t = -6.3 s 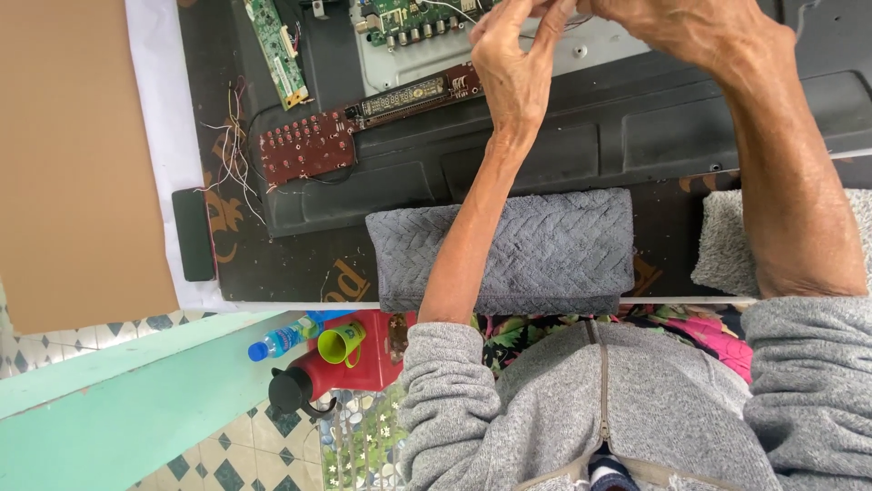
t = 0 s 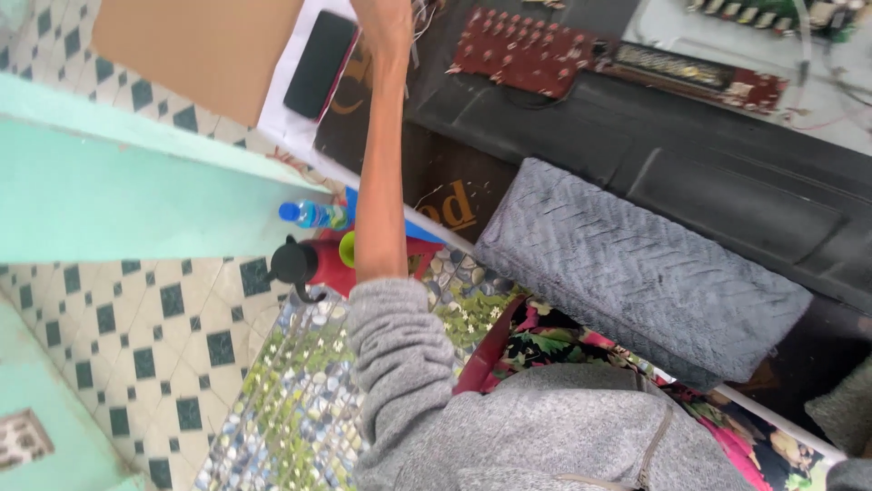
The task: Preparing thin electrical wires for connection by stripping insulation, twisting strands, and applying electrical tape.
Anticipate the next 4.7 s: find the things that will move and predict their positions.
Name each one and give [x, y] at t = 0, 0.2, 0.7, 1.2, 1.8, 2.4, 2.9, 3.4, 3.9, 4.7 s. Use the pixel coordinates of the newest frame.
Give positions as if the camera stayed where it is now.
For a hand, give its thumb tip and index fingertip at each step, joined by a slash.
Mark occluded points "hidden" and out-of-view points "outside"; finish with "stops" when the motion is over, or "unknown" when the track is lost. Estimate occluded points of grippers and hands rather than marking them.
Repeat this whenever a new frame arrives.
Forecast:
short white wire: hidden [578, 16] outside outside [827, 155] outside outside outside [815, 371] hidden
bent white wire: hidden [426, 31] outside stops
small piece of black tape: hidden hidden outside outside outside outside outside outside [833, 381] hidden
left hand: outside outside outside outside outside outside outside outside [800, 368]/[805, 385] [658, 453]/[667, 464]

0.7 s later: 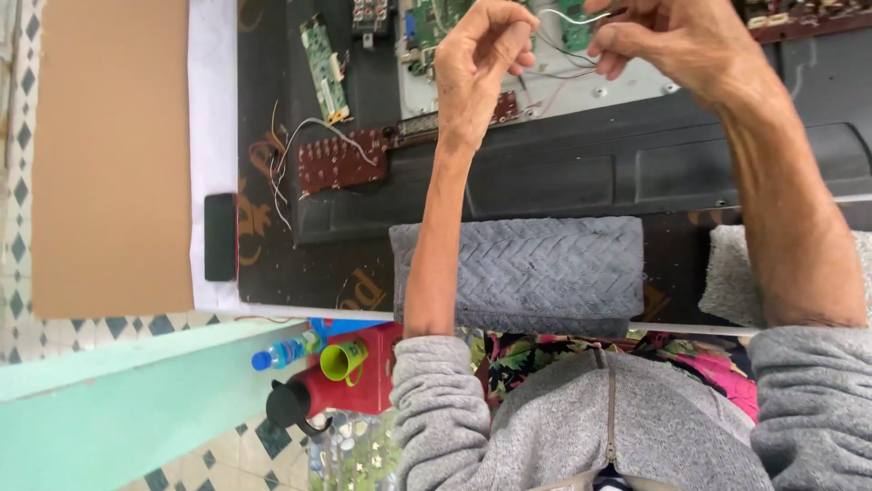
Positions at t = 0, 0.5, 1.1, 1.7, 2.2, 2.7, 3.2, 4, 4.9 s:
short white wire: [556, 14] [583, 35] [557, 134] [577, 43] [572, 50] [572, 158] [632, 293] hidden outside
small piece of black tape: [616, 12] [601, 16] [585, 20] [590, 34] [585, 39] [581, 94] [647, 294] hidden hidden
left hand: [525, 28]/[533, 30] [574, 45]/[579, 2] [568, 48]/[573, 20] [569, 51]/[580, 51] [566, 57]/[575, 54] [556, 113]/[565, 110] [617, 298]/[625, 309] [609, 420]/[622, 426] outside
right hand: [596, 28]/[587, 14] [599, 28]/[589, 32] [599, 33]/[594, 24] [590, 44]/[589, 31] [588, 42]/[585, 33] [612, 58]/[597, 54] [648, 300]/[649, 281] [655, 427]/[653, 427] outside

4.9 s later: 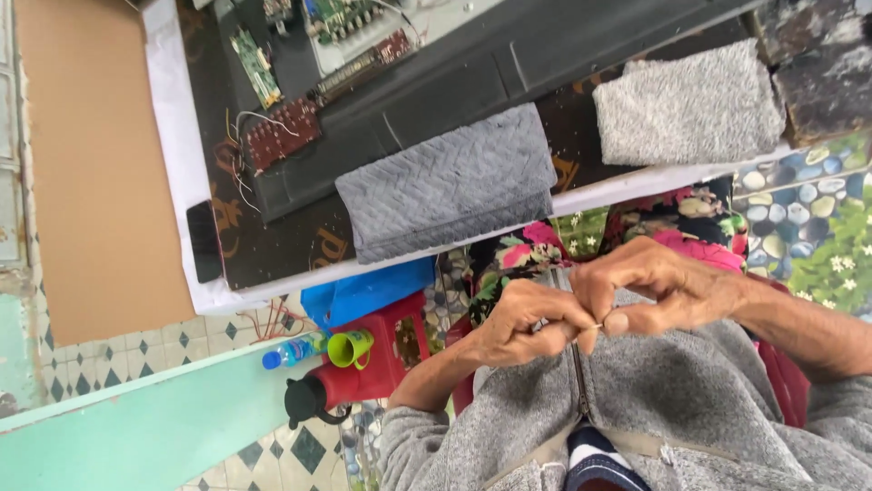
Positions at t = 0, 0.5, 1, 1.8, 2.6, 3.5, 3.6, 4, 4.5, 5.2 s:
short white wire: [594, 326] [589, 322] [593, 323] [601, 318] [599, 312] [576, 304] [570, 296] [556, 281] [546, 297] [561, 298]
small piece of black tape: hidden hidden hidden hidden hidden hidden hidden hidden [565, 256] [573, 296]
left hand: [578, 322]/[598, 336] [579, 315]/[595, 327] [579, 327]/[601, 332] [589, 326]/[599, 341] [586, 321]/[594, 346] [560, 315]/[573, 331] [548, 305]/[568, 309] [559, 280]/[557, 267] [545, 261]/[550, 255] [554, 298]/[567, 307]
right hand: [606, 328]/[605, 336] [606, 316]/[611, 328] [616, 313]/[621, 322] [629, 307]/[627, 323] [627, 297]/[620, 315] [604, 294]/[596, 308] [595, 291]/[591, 304] [572, 278]/[581, 278] [577, 272]/[571, 249] [575, 294]/[586, 306]

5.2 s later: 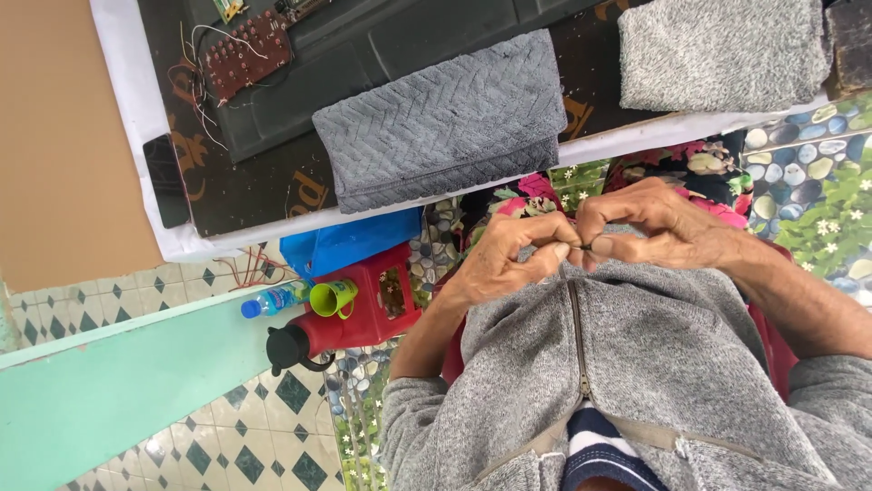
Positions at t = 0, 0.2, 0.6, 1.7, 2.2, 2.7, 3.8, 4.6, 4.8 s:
short white wire: [570, 248] [574, 256] [562, 270] [506, 162] [502, 161] [503, 150] [479, 23] [474, 53] [465, 57]
small piece of black tape: [583, 247] [590, 254] [634, 231] hidden hidden hidden hidden hidden hidden
left hand: [562, 249]/[576, 258] [561, 256]/[576, 270] [538, 239]/[554, 245] [494, 126]/[493, 125] [492, 127]/[492, 125] [492, 111]/[495, 110] outside outside outside
right hand: [587, 245]/[595, 258] [595, 247]/[597, 267] [650, 221]/[646, 244] outside outside [741, 146]/[741, 176] outside outside outside

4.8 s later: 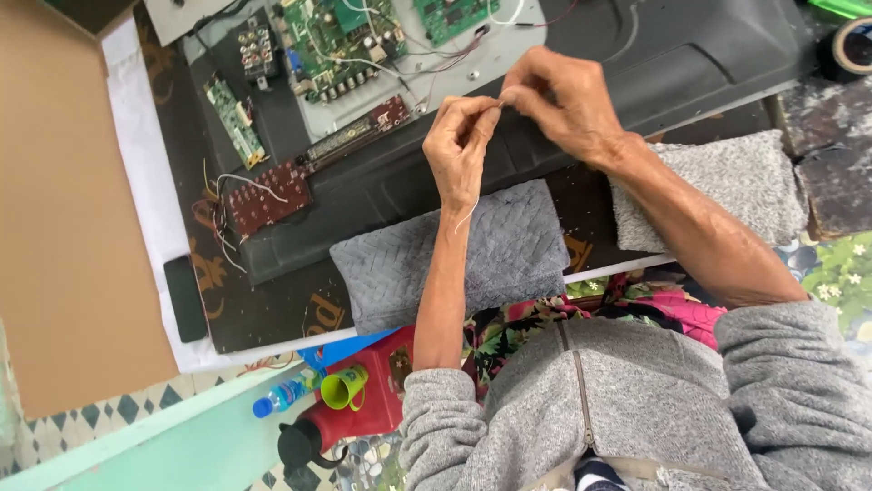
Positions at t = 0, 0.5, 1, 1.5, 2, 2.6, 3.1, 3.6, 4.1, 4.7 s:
short white wire: [470, 211] [463, 166] [452, 162] [452, 163] [453, 168] [454, 173] [441, 151] [441, 142] [447, 134] [449, 136]
thin dark wire: [433, 49] [433, 49] [433, 49] [421, 60] [419, 75] [417, 80] [401, 49] [402, 48] [409, 54] [407, 58]
left hand: [494, 109]/[497, 107] [443, 106]/[445, 103] [417, 111]/[420, 108] [422, 108]/[426, 107] [427, 109]/[430, 106] [429, 107]/[431, 100] [420, 70]/[423, 61] [428, 70]/[425, 58] [427, 75]/[427, 64] [431, 78]/[438, 73]

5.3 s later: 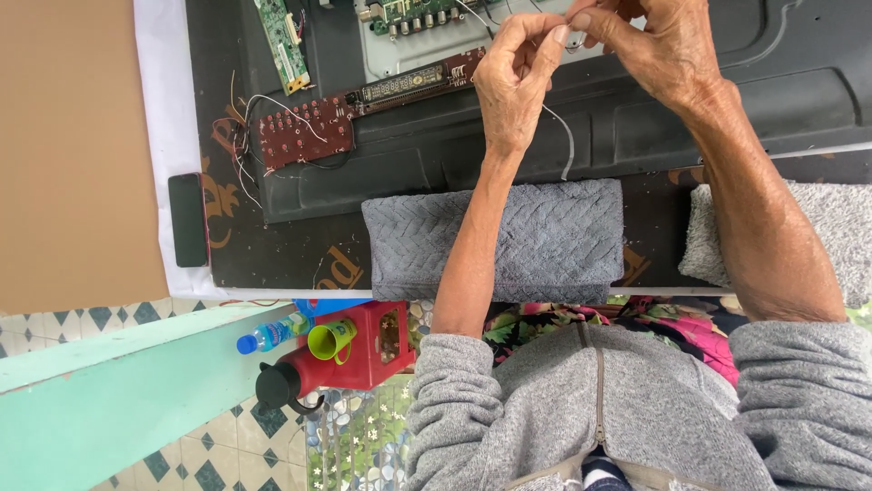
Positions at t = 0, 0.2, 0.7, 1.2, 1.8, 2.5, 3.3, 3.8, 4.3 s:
short white wire: [553, 115] [548, 119] [543, 120] [545, 121] [565, 128] [547, 123] [541, 129] [549, 127] [551, 134]
thin dark wire: [540, 7] [538, 4] hidden hidden outside outside stops
left hand: [561, 33]/[564, 30] [559, 32]/[565, 28] [552, 30]/[554, 21] [566, 24]/[570, 20] [589, 20]/[588, 18] [563, 20]/[566, 12] [564, 26]/[565, 23] [560, 22]/[563, 26] [563, 27]/[565, 36]
right hand: [573, 12]/[575, 12] [577, 10]/[576, 9] [555, 31]/[562, 29] [582, 23]/[574, 16] [606, 5]/outside [576, 16]/outside [573, 20]/[589, 14] unknown

